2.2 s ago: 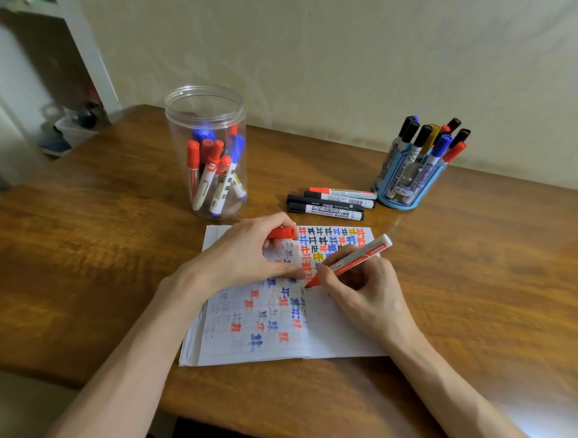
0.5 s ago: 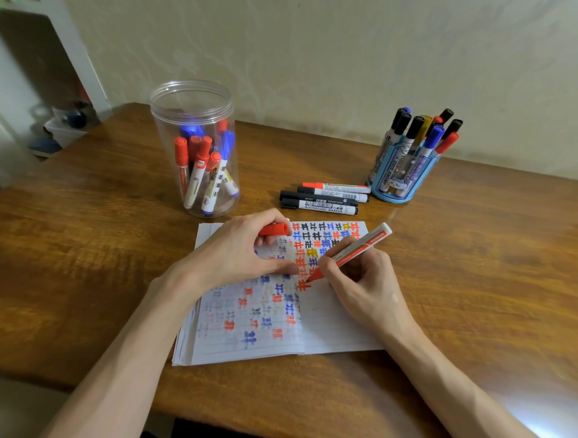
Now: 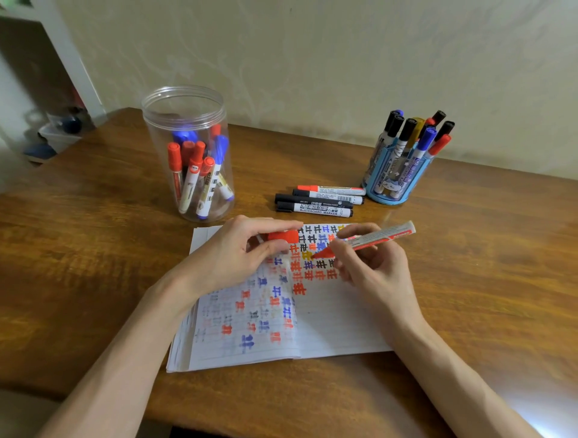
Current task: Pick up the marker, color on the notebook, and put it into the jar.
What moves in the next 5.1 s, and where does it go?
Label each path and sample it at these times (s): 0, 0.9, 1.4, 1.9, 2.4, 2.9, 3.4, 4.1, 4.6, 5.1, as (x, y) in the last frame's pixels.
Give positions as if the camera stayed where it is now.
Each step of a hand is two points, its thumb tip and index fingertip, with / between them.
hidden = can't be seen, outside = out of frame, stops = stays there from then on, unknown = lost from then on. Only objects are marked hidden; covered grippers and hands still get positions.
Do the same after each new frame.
white marker with red cap and red label: (364, 241) (332, 249) (327, 251) (295, 217) (133, 15) (181, 126) hidden hidden hidden hidden
white board marker with black cap and bold label: (313, 210) (313, 210) (313, 210) (313, 210) (313, 210) (313, 210) (313, 210) (316, 216) (340, 242) (370, 243)
left hand: (288, 247)/(305, 221) (295, 246)/(302, 233) (297, 246)/(307, 234) (292, 205)/(290, 194) outside (170, 83)/(171, 79) (218, 134)/(188, 108) (287, 215)/(292, 197) (314, 253)/(317, 254) (301, 241)/(315, 229)
right hand: (335, 242)/(339, 243) (339, 254)/(328, 244) (334, 257)/(327, 249) (310, 247)/(304, 221) (300, 217)/(297, 202) (307, 223)/(301, 210) (325, 221)/(324, 201) (336, 219)/(337, 219) (337, 232)/(328, 257) (360, 232)/(351, 242)

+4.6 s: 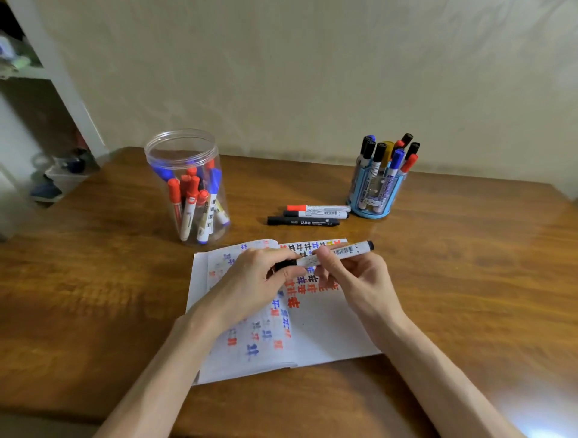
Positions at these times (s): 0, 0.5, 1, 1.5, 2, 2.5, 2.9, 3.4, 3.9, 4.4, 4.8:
white board marker with black cap and bold label: (325, 256) (351, 255) (343, 271) (341, 272) (344, 271) (345, 271) (347, 269) (351, 260) (322, 270) (317, 273) (260, 261)
left hand: (304, 268)/(307, 268) (291, 258)/(303, 246) (285, 266)/(287, 246) (284, 264)/(287, 245) (282, 263)/(285, 244) (282, 262)/(285, 244) (282, 263)/(285, 245) (291, 277)/(296, 257) (287, 271)/(295, 254) (282, 270)/(291, 255) (253, 251)/(253, 243)
right hand: (322, 247)/(316, 270) (343, 246)/(336, 255) (318, 276)/(320, 278) (315, 278)/(318, 280) (317, 279)/(322, 285) (316, 275)/(319, 280) (319, 273)/(322, 281) (328, 259)/(329, 263) (333, 261)/(317, 261) (323, 271)/(316, 274) (288, 270)/(281, 257)

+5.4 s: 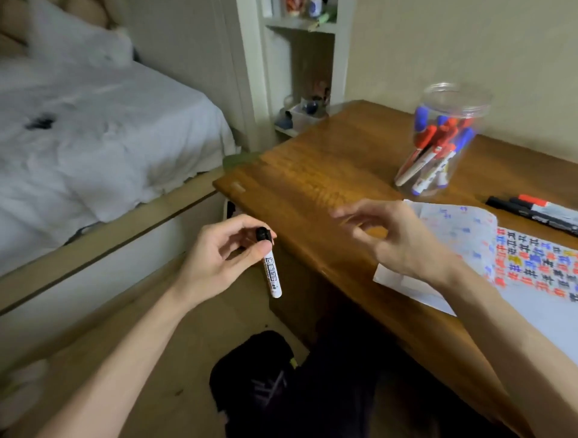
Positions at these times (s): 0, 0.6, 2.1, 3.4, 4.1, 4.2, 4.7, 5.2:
all-black marker: (533, 216) (533, 216) (574, 208) outside outside outside outside outside
left hand: (270, 243)/(274, 237) (355, 240)/(361, 239) (529, 212)/(532, 203) (520, 282)/(527, 242) (508, 282)/(510, 229) (519, 257)/(514, 223) (515, 225)/(519, 213) (514, 233)/(516, 214)
right hand: (352, 227)/(333, 215) (450, 224)/(433, 215) (565, 246)/(567, 238) outside outside outside (548, 253)/(545, 258) (544, 256)/(545, 262)

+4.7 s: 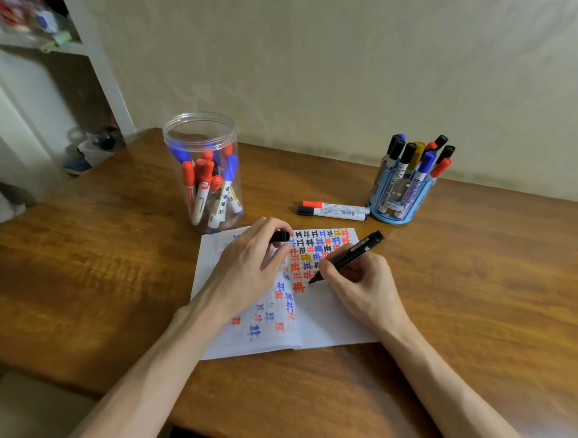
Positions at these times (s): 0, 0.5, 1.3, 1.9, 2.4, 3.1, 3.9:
all-black marker: (347, 257) (345, 260) (349, 258) (352, 255) (364, 245) (336, 249) (325, 257)
left hand: (290, 243)/(291, 229) (292, 250)/(289, 232) (291, 249)/(291, 231) (292, 249)/(292, 233) (297, 258)/(302, 234) (296, 257)/(301, 240) (287, 255)/(297, 238)
right hand: (321, 260)/(321, 264) (320, 263)/(322, 268) (323, 260)/(324, 266) (326, 258)/(326, 265) (338, 244)/(338, 250) (344, 233)/(328, 242) (329, 264)/(328, 257)

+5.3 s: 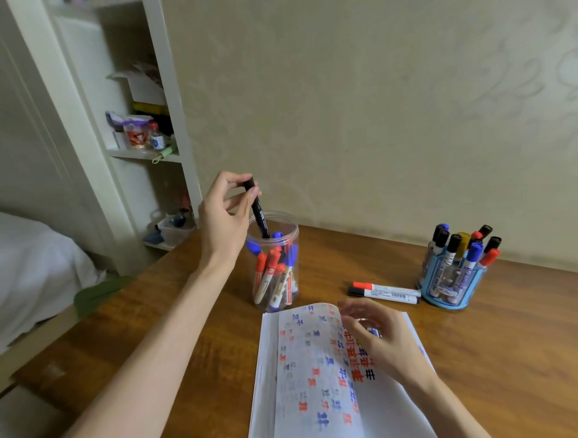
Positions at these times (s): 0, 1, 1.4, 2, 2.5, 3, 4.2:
all-black marker: (257, 210) (260, 247) stops
white marker with black cap and fine print: (383, 295) (383, 295) (383, 296) (390, 324) (452, 342) (424, 346) (423, 352)
left hand: (255, 193)/(249, 182) (294, 251)/(266, 214) (325, 289)/(303, 269) (358, 326)/(366, 310) (350, 338)/(359, 334) (356, 343)/(362, 328) (358, 346)/(361, 328)
right hand: (345, 318)/(339, 309) (363, 311)/(359, 298) (390, 306)/(391, 291) (393, 324)/(395, 320) (432, 328)/(426, 343) (393, 354)/(394, 357) (392, 360)/(392, 360)

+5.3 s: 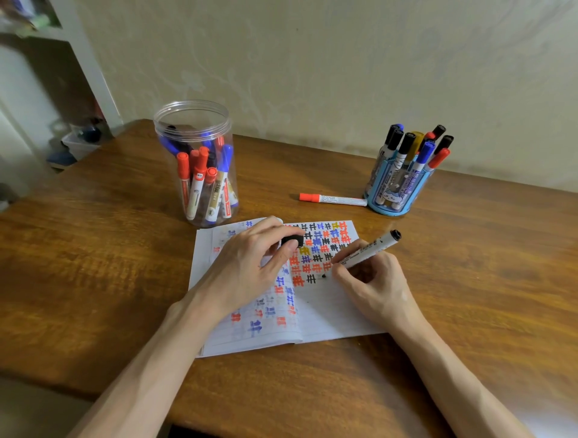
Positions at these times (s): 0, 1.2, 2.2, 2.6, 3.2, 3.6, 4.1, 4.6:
white marker with black cap and fine print: (363, 254) (347, 248) (314, 251) (218, 254) outside hidden hidden hidden
left hand: (296, 242)/(303, 228) (301, 254)/(312, 236) (303, 239)/(303, 231) (215, 219)/(213, 193) outside outside (256, 268)/(264, 259) (311, 193)/(321, 179)
right hand: (333, 265)/(332, 265) (354, 242)/(331, 239) (319, 265)/(322, 256) (256, 261)/(248, 252) (72, 316)/(45, 306) (144, 285)/(111, 278) (325, 245)/(311, 229) (363, 244)/(358, 228)

